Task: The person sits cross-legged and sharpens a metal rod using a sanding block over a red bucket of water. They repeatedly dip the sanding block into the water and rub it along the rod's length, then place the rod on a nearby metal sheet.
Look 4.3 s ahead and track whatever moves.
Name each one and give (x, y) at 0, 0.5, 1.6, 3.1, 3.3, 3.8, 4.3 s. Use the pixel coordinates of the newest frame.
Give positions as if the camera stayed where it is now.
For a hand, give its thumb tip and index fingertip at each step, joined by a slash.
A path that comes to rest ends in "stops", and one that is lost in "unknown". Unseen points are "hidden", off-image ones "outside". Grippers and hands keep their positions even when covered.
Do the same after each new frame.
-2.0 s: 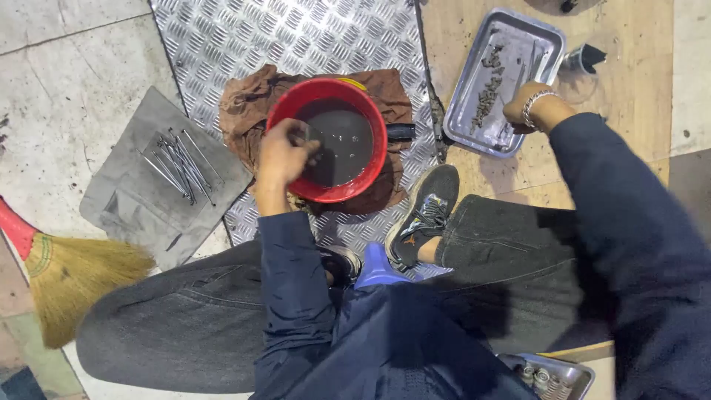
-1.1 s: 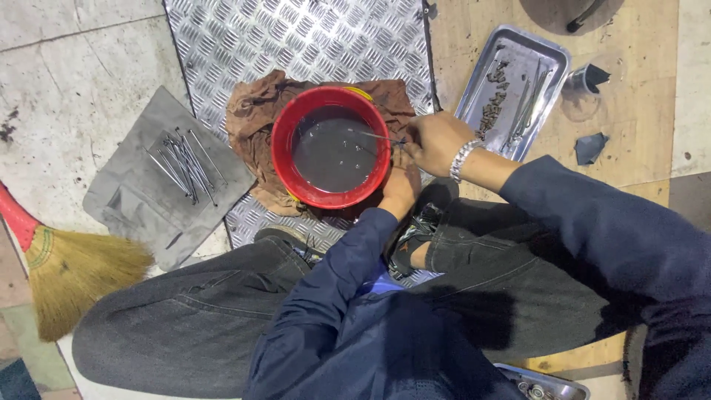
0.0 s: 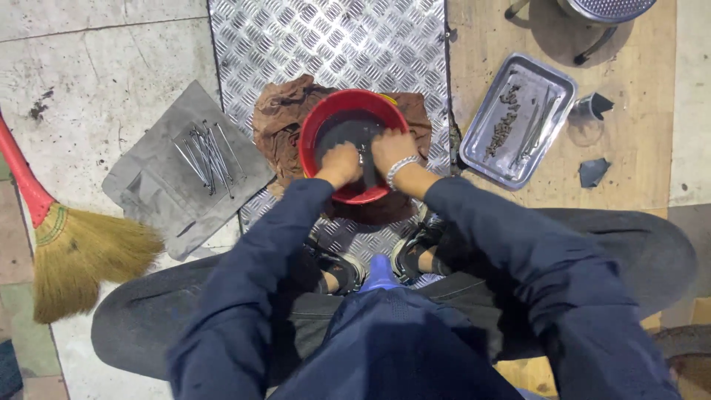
thin metal rod: hidden hidden (354, 140) (354, 165) (339, 139) (345, 168) (351, 163)
left hand: (352, 161)/(350, 158) (349, 159)/(343, 154) (344, 152)/(347, 148) (333, 147)/(344, 149) (333, 149)/(342, 151) (320, 144)/(332, 148) (325, 142)/(338, 144)
right hand: (382, 150)/(383, 145) (371, 169)/(382, 165) (370, 169)/(363, 171) (369, 191)/(365, 197) (358, 171)/(354, 184) (359, 194)/(354, 209) (358, 193)/(351, 204)

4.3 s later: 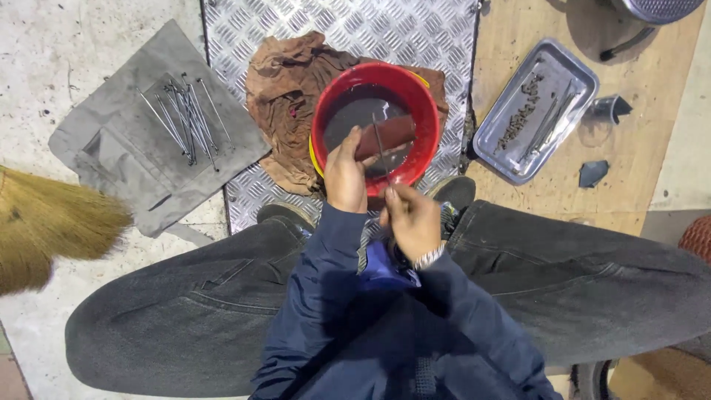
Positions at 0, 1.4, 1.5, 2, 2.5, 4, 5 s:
thin metal rod: (382, 152) (375, 109) (372, 131) (381, 162) (383, 144) (375, 146) (366, 112)
left hand: (357, 126)/(370, 128) (367, 122)/(377, 123) (354, 124)/(362, 124) (357, 130)/(358, 123) (365, 129)/(378, 120) (355, 126)/(368, 119) (348, 133)/(353, 121)
right hand: (388, 189)/(376, 199) (392, 152)/(381, 173) (390, 174)/(382, 194) (392, 195)/(384, 220) (393, 186)/(386, 212) (389, 179)/(379, 196) (382, 157)/(375, 178)

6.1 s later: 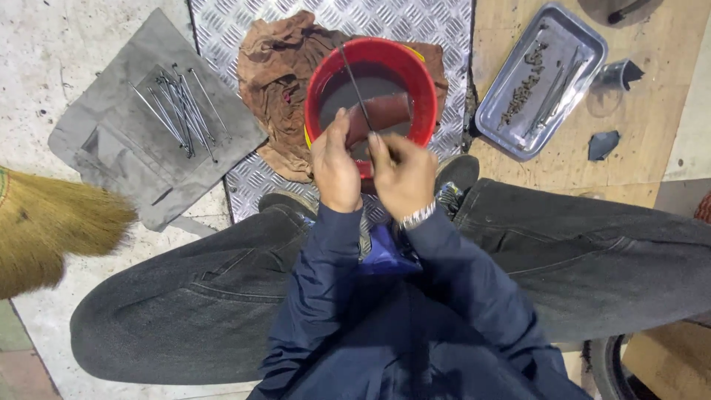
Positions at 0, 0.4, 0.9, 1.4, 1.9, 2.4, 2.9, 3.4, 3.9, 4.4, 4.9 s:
thin metal rod: (357, 91) (355, 96) (346, 93) (354, 118) (361, 145) (362, 138) (357, 135) (350, 132) (367, 129) (356, 98) (357, 116)
reddish-brown sanding block: (379, 114) (376, 113) (370, 107) (361, 112) (356, 122) (362, 115) (358, 111) (350, 110) (371, 117) (377, 113) (367, 114)
left hand: (345, 120)/(359, 111) (344, 116)/(357, 105) (332, 115)/(342, 103) (324, 116)/(327, 101) (325, 116)/(326, 105) (324, 118)/(326, 103) (320, 117)/(323, 104) (314, 115)/(324, 106) (338, 116)/(344, 104) (341, 124)/(353, 111) (328, 124)/(340, 111)
right hand: (373, 136)/(371, 155) (371, 142)/(368, 153) (369, 131)/(365, 141) (378, 160)/(375, 182) (381, 177)/(367, 202) (381, 175)/(374, 170) (375, 178)/(375, 171) (376, 174)/(374, 167) (384, 173)/(376, 188) (380, 138)/(370, 175) (377, 157)/(376, 189)

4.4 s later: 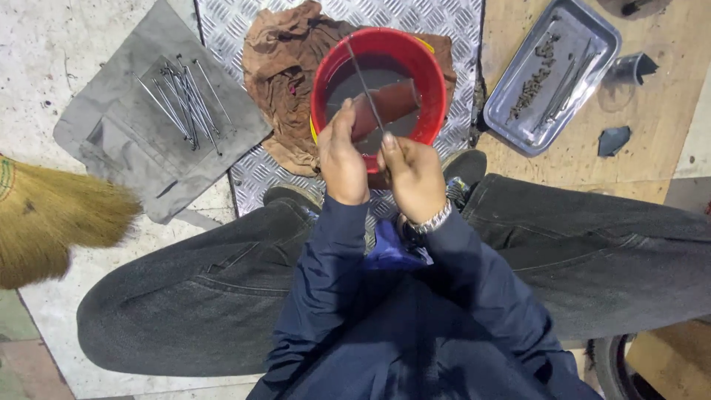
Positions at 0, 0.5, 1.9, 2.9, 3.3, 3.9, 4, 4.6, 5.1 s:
thin metal rod: (366, 89) (366, 108) (370, 127) (359, 124) (365, 126) (389, 134) (390, 133) (369, 105) (380, 114)
reddish-brown sanding block: (386, 106) (376, 107) (374, 104) (359, 102) (367, 106) (342, 92) (348, 91) (379, 98) (385, 93)
left hand: (349, 116)/(361, 103) (336, 116)/(348, 103) (343, 109)/(362, 98) (329, 105)/(340, 94) (335, 106)/(342, 92) (306, 91)/(316, 87) (310, 90)/(321, 83) (342, 106)/(359, 95) (353, 103)/(366, 87)
right hand: (389, 131)/(378, 169) (386, 150)/(384, 183) (383, 162)/(385, 169) (380, 166)/(393, 179) (381, 163)/(382, 196) (416, 172)/(404, 198) (416, 171)/(405, 196) (394, 145)/(394, 163) (401, 157)/(412, 171)

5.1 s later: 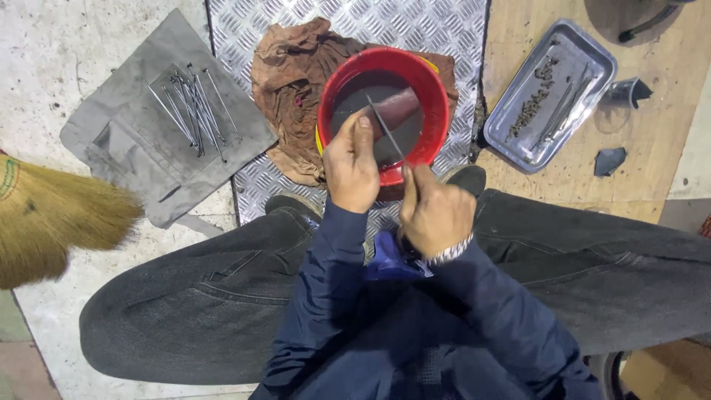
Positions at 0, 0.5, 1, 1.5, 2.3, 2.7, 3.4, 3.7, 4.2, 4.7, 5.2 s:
thin metal rod: (386, 130) (381, 125) (384, 124) (384, 116) (383, 115) (381, 126) (410, 137) (424, 143) (371, 128) (377, 112) (374, 125)
reddish-brown sanding block: (391, 111) (386, 110) (387, 109) (388, 104) (390, 104) (334, 94) (342, 100) (353, 105) (365, 106) (386, 115) (379, 110)
left hand: (361, 119)/(373, 104) (355, 120)/(369, 108) (358, 118)/(375, 109) (355, 122)/(372, 112) (349, 121)/(368, 106) (305, 114)/(320, 96) (323, 108)/(337, 98) (332, 109)/(344, 102) (354, 107)/(350, 106) (356, 103)/(376, 107) (341, 108)/(366, 106)
right hand: (405, 172)/(414, 186) (400, 169)/(410, 183) (402, 166)/(409, 182) (400, 158)/(399, 180) (400, 150)/(395, 142) (402, 153)/(400, 148) (383, 110)/(378, 128) (407, 108)/(409, 97) (384, 187)/(386, 126) (400, 142)/(390, 146) (386, 168)/(381, 190)

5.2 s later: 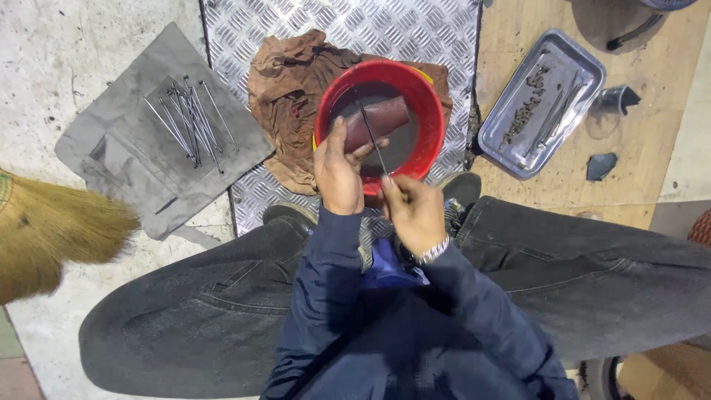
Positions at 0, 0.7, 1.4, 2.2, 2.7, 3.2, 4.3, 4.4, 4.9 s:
thin metal rod: (371, 136) (357, 116) (371, 108) (393, 50) (391, 97) (387, 108) (382, 99) (384, 89) (381, 95)
reddish-brown sanding block: (375, 121) (370, 121) (386, 116) (394, 95) (398, 84) (391, 81) (386, 76) (403, 97) (388, 81)
left hand: (339, 119)/(363, 117) (338, 120)/(355, 111) (357, 114)/(379, 106) (407, 58)/(411, 63) (385, 67)/(384, 55) (366, 80)/(386, 70) (355, 72)/(377, 67) (376, 92)/(392, 92) (357, 83)/(378, 80)
right hand: (383, 177)/(378, 200) (378, 156)/(373, 186) (390, 145)/(384, 175) (404, 95)/(397, 125) (401, 119)/(394, 127) (409, 133)/(411, 142) (403, 121)/(397, 138) (407, 117)/(401, 133) (400, 121)/(396, 133)

